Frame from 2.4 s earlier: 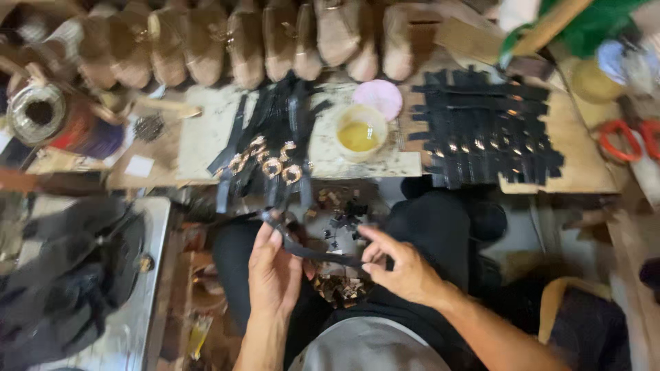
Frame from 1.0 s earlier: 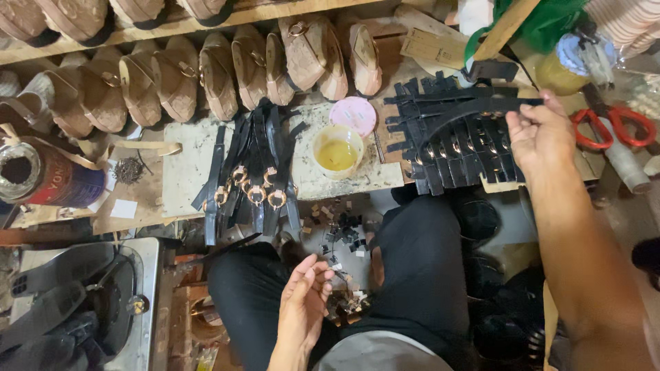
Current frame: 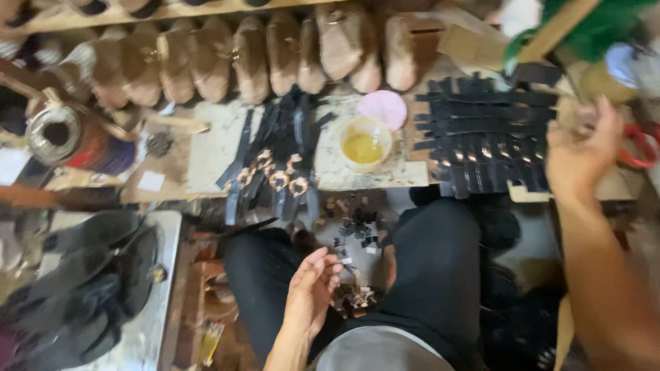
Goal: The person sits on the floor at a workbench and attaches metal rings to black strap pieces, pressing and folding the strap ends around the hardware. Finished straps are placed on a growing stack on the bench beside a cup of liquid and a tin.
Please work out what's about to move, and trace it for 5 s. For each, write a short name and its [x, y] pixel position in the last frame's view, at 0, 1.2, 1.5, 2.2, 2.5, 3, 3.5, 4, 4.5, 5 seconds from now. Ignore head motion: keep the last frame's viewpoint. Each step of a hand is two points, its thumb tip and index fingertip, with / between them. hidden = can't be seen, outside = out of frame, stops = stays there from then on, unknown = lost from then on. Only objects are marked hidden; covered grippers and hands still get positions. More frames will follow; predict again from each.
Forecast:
black strap with gold ring: [241, 155] [211, 149] [180, 163] [295, 255] [314, 266] [314, 275] [317, 277] [298, 267] [303, 284] [299, 287]
left hand: [319, 263]/[326, 251] [208, 159]/[199, 146] [179, 172]/[170, 169] [288, 261]/[292, 244] [311, 263]/[317, 241] [310, 267]/[318, 242] [314, 271]/[319, 244] [286, 257]/[288, 232] [297, 273]/[306, 245] [289, 273]/[303, 244]
right hand: [556, 134]/[596, 103] [432, 220]/[432, 188] [361, 186]/[367, 156] [342, 214]/[348, 205] [327, 262]/[313, 235] [342, 242]/[319, 234] [339, 242]/[312, 234] [321, 296]/[317, 243] [335, 250]/[309, 245] [328, 253]/[309, 233]

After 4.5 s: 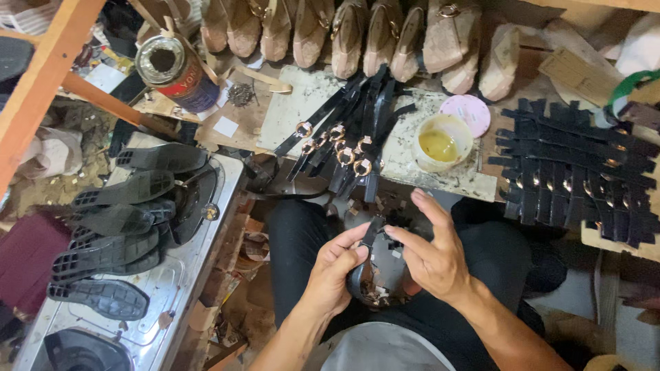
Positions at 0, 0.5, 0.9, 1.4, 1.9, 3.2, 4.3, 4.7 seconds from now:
black strap with gold ring: [359, 263] [357, 264] [343, 239] [351, 228] [346, 210] [436, 248] [596, 172] [596, 172]
left hand: [365, 250]/[376, 227] [360, 248]/[375, 225] [324, 223]/[342, 209] [362, 256]/[359, 261] [352, 224]/[351, 229] [400, 280]/[403, 272] [416, 270]/[419, 268] [373, 193]/[372, 187]
right hand: [406, 239]/[387, 226] [395, 241]/[387, 216] [383, 265]/[383, 222] [407, 198]/[411, 172] [394, 233]/[392, 210] [474, 263]/[470, 228] [658, 191]/outside [522, 234]/[527, 214]

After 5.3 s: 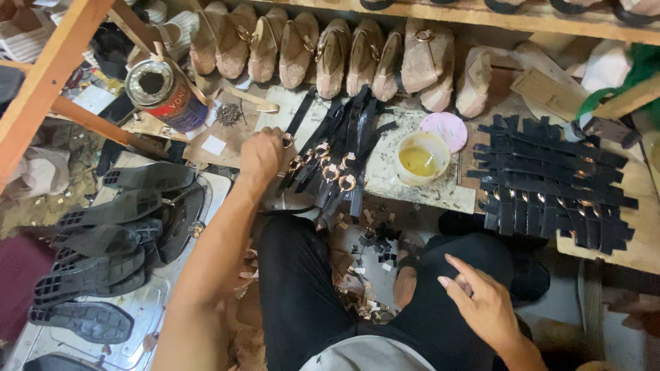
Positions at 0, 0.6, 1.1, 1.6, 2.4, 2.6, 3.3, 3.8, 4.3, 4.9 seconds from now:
black strap with gold ring: [290, 134] [261, 135] [336, 276] [307, 250] [318, 239] [315, 237] [358, 248] [348, 250] [352, 257] [359, 266]
left hand: [282, 146]/[280, 140] [263, 136]/[261, 136] [334, 283]/[339, 277] [328, 257]/[324, 251] [347, 243]/[343, 236] [342, 237]/[341, 232] [377, 278]/[378, 257] [332, 234]/[335, 237] [347, 247]/[352, 235] [357, 253]/[364, 238]
right hand: [444, 283]/[451, 256] [415, 276]/[417, 249] [398, 188]/[413, 162] [407, 208]/[414, 205] [391, 254]/[375, 238] [385, 260]/[368, 246] [377, 262]/[382, 228] [375, 257]/[375, 219] [401, 205]/[408, 197] [388, 248]/[366, 237]

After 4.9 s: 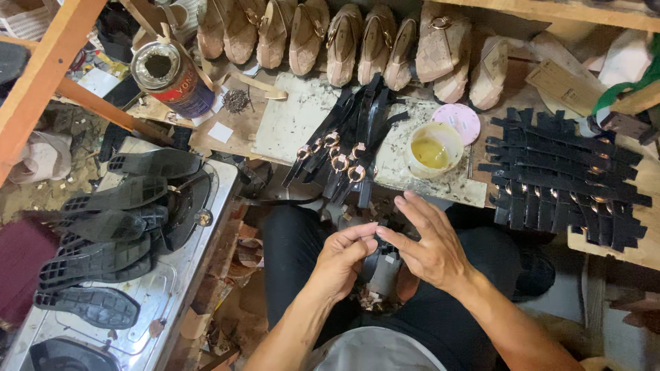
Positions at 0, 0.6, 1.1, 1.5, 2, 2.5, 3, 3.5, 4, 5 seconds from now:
black strap with gold ring: [368, 258] [368, 265] [370, 261] [365, 268] [442, 244] [553, 210] [578, 203] stops
left hand: [369, 244]/[376, 229] [373, 256]/[384, 237] [371, 256]/[381, 237] [351, 237]/[341, 207] [360, 256]/[341, 221] [358, 264]/[349, 237] [367, 262]/[369, 247] [365, 279]/[365, 263] [325, 290]/[327, 276] [354, 294]/[355, 284]
right hand: [402, 239]/[381, 227] [404, 237]/[383, 230] [405, 251]/[394, 220] [386, 300]/[384, 247] [494, 273]/[530, 228] [620, 233]/[642, 190] [522, 243]/[533, 225] [436, 265]/[390, 249] [329, 297]/[338, 274] [360, 297]/[368, 272]

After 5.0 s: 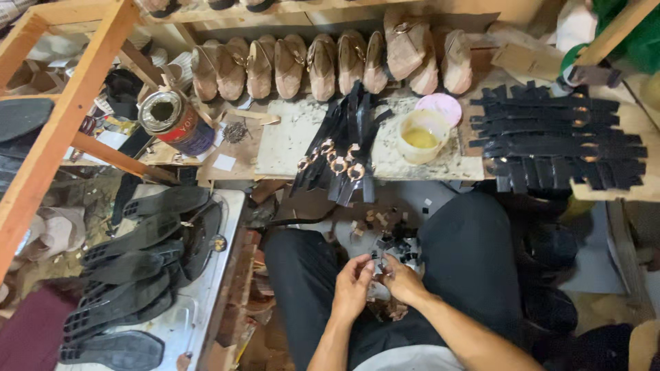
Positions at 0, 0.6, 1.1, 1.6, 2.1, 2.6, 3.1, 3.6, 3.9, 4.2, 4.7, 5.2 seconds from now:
black strap with gold ring: hidden hidden hidden hidden hidden [379, 152] [405, 164] [373, 212] [381, 225] [374, 224] [417, 230] [428, 233]
left hand: [371, 266]/[371, 258] [436, 197]/[429, 189] [442, 207]/[435, 199] [385, 240]/[388, 259] [414, 234]/[404, 221] [382, 190]/[392, 169] [389, 169]/[382, 164] [372, 203]/[358, 185] [383, 210]/[382, 206] [372, 211]/[372, 205] [420, 210]/[419, 201] [435, 215]/[434, 202]
right hand: [380, 277]/[383, 252] [443, 228]/[444, 212] [444, 230]/[445, 211] [411, 252]/[416, 228] [415, 244]/[421, 221] [409, 258]/[413, 236] [415, 248]/[412, 232] [470, 144]/[473, 122] [438, 143]/[438, 113] [460, 129]/[464, 105] [451, 210]/[441, 184] [456, 204]/[441, 194]

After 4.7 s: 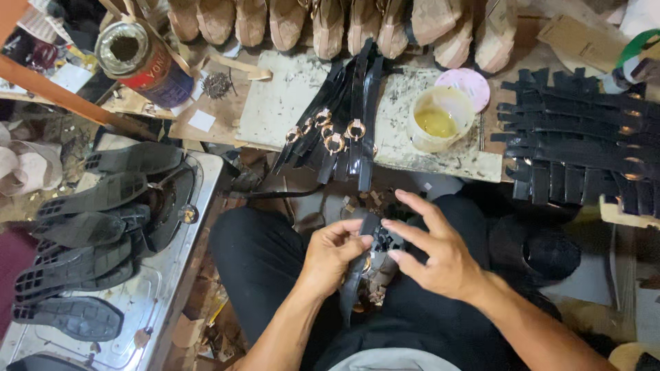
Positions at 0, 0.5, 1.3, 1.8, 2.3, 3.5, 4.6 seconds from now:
black strap with gold ring: [359, 264] [369, 272] [366, 271] [357, 217] [349, 236] [351, 229] [339, 226]
left hand: [366, 241]/[368, 229] [380, 253]/[385, 234] [369, 242]/[372, 231] [369, 252]/[371, 247] [357, 241]/[361, 239] [356, 229]/[369, 229] [366, 266]/[362, 263]
right hand: [395, 257]/[387, 224] [407, 244]/[387, 235] [407, 238]/[399, 213] [381, 266]/[386, 218] [400, 235]/[403, 195] [408, 243]/[392, 229] [414, 252]/[403, 235]

